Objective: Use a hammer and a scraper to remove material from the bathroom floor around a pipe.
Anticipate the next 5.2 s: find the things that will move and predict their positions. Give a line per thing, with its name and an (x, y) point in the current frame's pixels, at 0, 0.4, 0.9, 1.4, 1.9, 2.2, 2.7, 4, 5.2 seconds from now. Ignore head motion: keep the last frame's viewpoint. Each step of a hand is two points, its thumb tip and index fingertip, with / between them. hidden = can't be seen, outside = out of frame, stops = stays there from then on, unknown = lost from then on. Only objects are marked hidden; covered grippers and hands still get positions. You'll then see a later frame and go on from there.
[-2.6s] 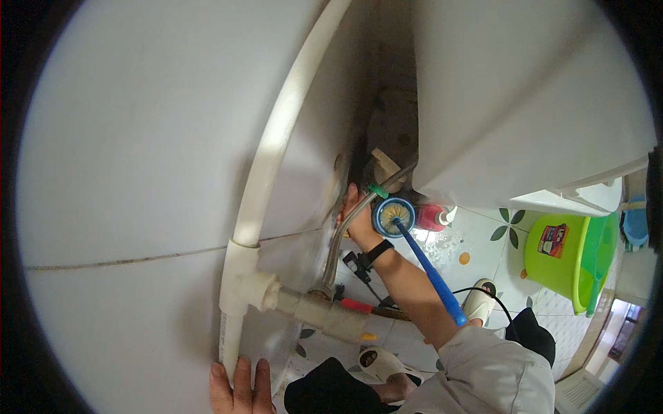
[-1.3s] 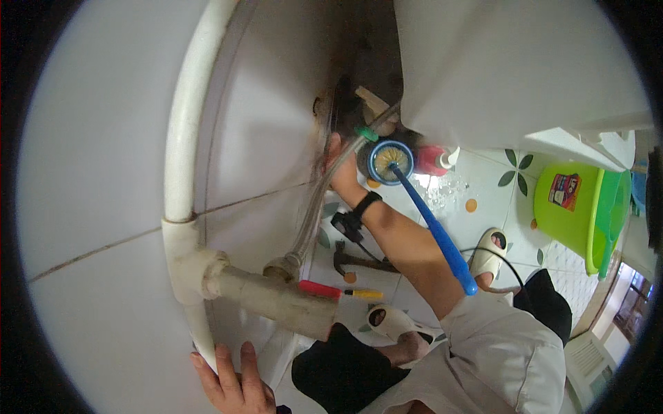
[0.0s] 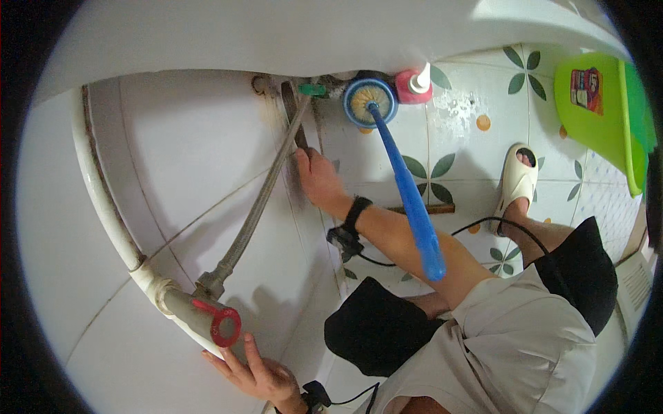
slotted metal scraper with orange handle: (294, 118) (308, 127) (310, 124) (306, 119) (310, 123) (314, 127) (292, 152) (306, 131) (353, 155)
left hand: (256, 360)/(245, 334) (251, 363)/(243, 335) (255, 358)/(248, 335) (258, 362)/(249, 335) (259, 364)/(249, 335) (254, 365)/(244, 335) (241, 367)/(235, 334) (244, 369)/(232, 337) (254, 362)/(241, 333)
right hand: (302, 151)/(307, 161) (304, 138)/(306, 152) (303, 140)/(309, 151) (309, 151)/(310, 157) (307, 148)/(313, 160) (316, 144)/(310, 165) (293, 182)/(302, 184) (308, 157)/(316, 166) (370, 177)/(382, 170)

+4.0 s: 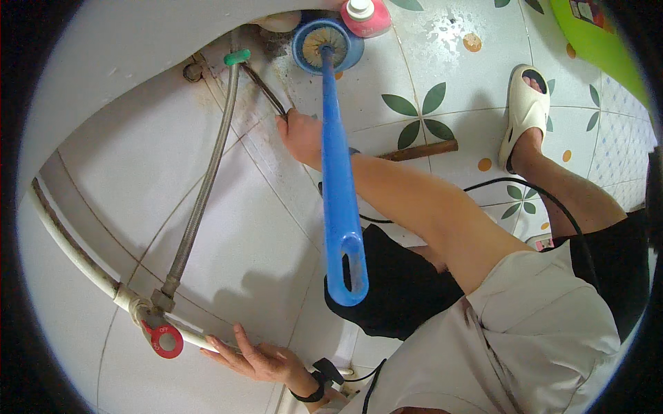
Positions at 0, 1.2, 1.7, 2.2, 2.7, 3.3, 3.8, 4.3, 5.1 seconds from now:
slotted metal scraper with orange handle: (269, 95) (326, 107) (350, 97) (291, 71) (362, 131) (323, 162) (315, 187) (319, 172) (287, 212)
left hand: (250, 352)/(232, 325) (259, 344)/(240, 319) (257, 341)/(242, 317) (250, 338)/(237, 315) (246, 327)/(235, 309) (254, 339)/(238, 312) (254, 342)/(236, 314) stops
right hand: (277, 122)/(291, 127) (349, 126)/(363, 116) (395, 115)/(399, 104) (297, 84)/(311, 86) (403, 129)/(397, 113) (359, 195)/(366, 181) (333, 222)/(341, 211) (329, 212)/(333, 207) (302, 244)/(313, 234)

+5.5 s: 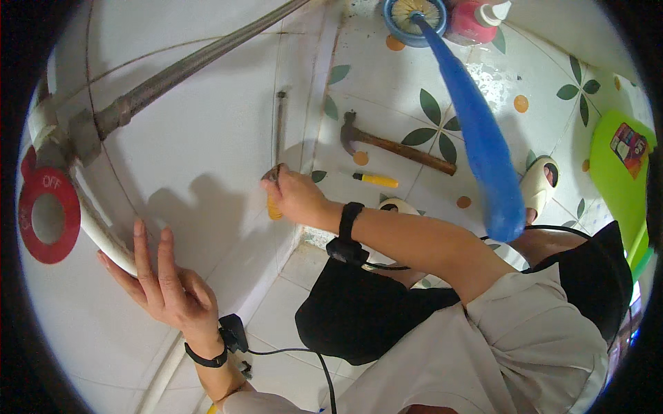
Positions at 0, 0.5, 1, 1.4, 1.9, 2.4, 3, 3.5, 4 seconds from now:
slotted metal scraper with orange handle: (279, 140) (285, 120) (288, 120) (309, 87) (315, 85) (319, 78) (320, 77) (326, 74) (328, 74)
right hand: (264, 186)/(279, 183) (275, 164)/(289, 161) (281, 159)/(294, 158) (296, 124)/(307, 129) (306, 123)/(312, 121) (305, 119)/(307, 120) (302, 113)/(310, 115) (308, 107)/(316, 113) (311, 109)/(318, 113)

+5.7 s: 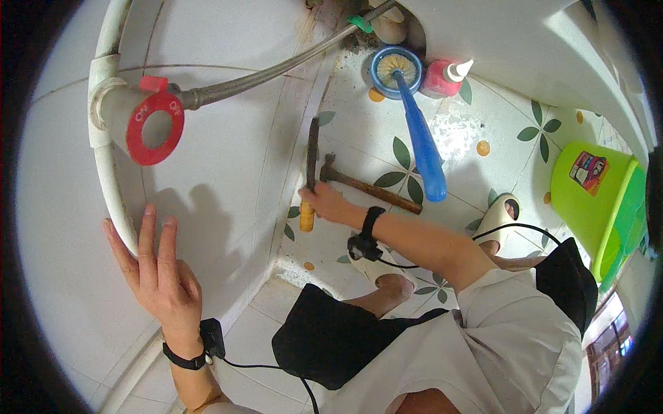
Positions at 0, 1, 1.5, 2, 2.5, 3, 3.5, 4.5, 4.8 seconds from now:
slotted metal scraper with orange handle: (312, 164) (404, 156) (411, 156) (413, 161) stops
claw hammer with wooden handle: (363, 186) (363, 186) (363, 186) (363, 186) (363, 186) (354, 185) (357, 185) (318, 218) (327, 206)
yellow utility knife: (351, 221) (351, 221) (351, 221) (340, 222) (361, 212) (376, 208) (375, 208) (328, 239) (327, 229)
left hand: (161, 265)/(167, 218) (174, 254)/(177, 218) (161, 256)/(173, 212) (159, 261)/(167, 216) (163, 260)/(169, 219) (169, 269)/(170, 233) (259, 298)/(268, 273) (344, 236)/(362, 238) (338, 226)/(355, 230)
right hand: (300, 192)/(308, 198) (435, 176)/(439, 176) (439, 175)/(452, 173) (370, 226)/(370, 221) (382, 212)/(380, 204) (390, 209)/(392, 195) (392, 207)/(395, 192) (340, 255)/(345, 241) (337, 242)/(343, 230)

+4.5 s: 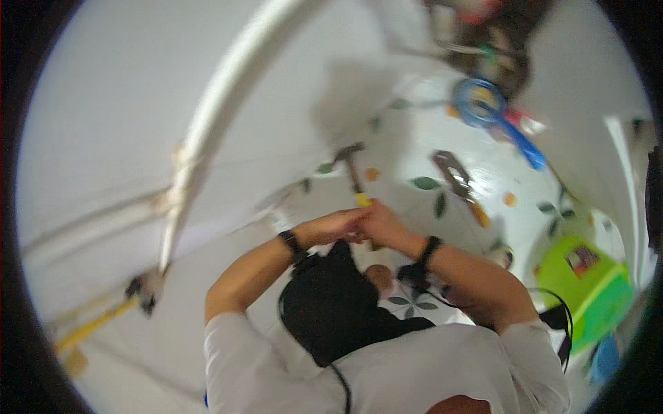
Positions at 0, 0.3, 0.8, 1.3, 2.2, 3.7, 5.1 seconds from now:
slotted metal scraper with orange handle: (456, 178) (456, 178) (456, 178) (452, 177) (457, 205) outside hidden
claw hammer with wooden handle: (354, 179) (366, 174) (359, 173) (354, 170) (383, 178) (423, 393) hidden
yellow utility knife: (362, 200) (363, 191) (347, 201) (338, 193) (368, 196) outside hidden
left hand: (368, 208)/(379, 219) (363, 197)/(373, 211) (354, 201)/(355, 209) (349, 198)/(348, 205) (379, 213)/(373, 222) (373, 412)/(361, 413) outside
right hand: (353, 224)/(361, 215) (354, 211)/(363, 205) (400, 230)/(405, 224) (468, 207)/(472, 209) (476, 236)/(480, 236) outside unknown

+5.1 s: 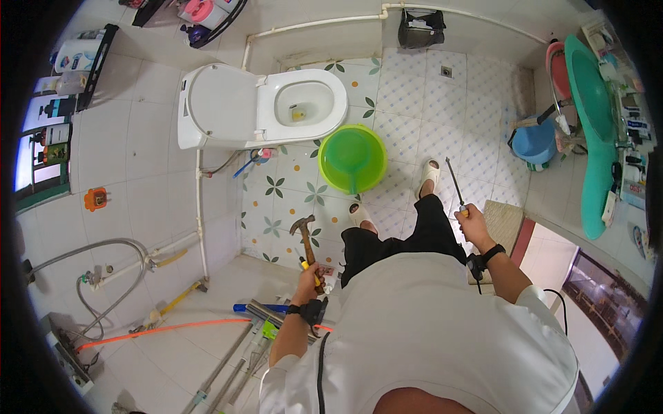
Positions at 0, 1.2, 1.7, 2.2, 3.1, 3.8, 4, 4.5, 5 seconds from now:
slotted metal scraper with orange handle: (456, 186) (516, 171) (497, 143) (488, 110) (475, 115) (463, 72) (464, 62) (449, 65) (447, 64)
claw hammer with wooden handle: (308, 246) (382, 245) (409, 276) (417, 264) (389, 246) (395, 228) (401, 220) (408, 216) (422, 224)
yellow utility knife: (307, 267) (385, 265) (417, 291) (426, 279) (397, 263) (407, 245) (415, 237) (423, 233) (438, 238)
left hand: (317, 262)/(320, 267) (399, 263)/(401, 269) (424, 281)/(427, 285) (432, 268)/(435, 272) (404, 253)/(408, 258) (411, 233)/(417, 236) (419, 225)/(425, 228) (427, 220)/(433, 224) (441, 227)/(447, 228)
right hand: (456, 212)/(462, 213) (522, 190)/(525, 191) (511, 160)/(515, 158) (504, 126)/(508, 124) (494, 130)/(497, 126) (481, 86)/(486, 84) (482, 73)/(486, 72) (469, 75)/(473, 73) (467, 69)/(470, 67)

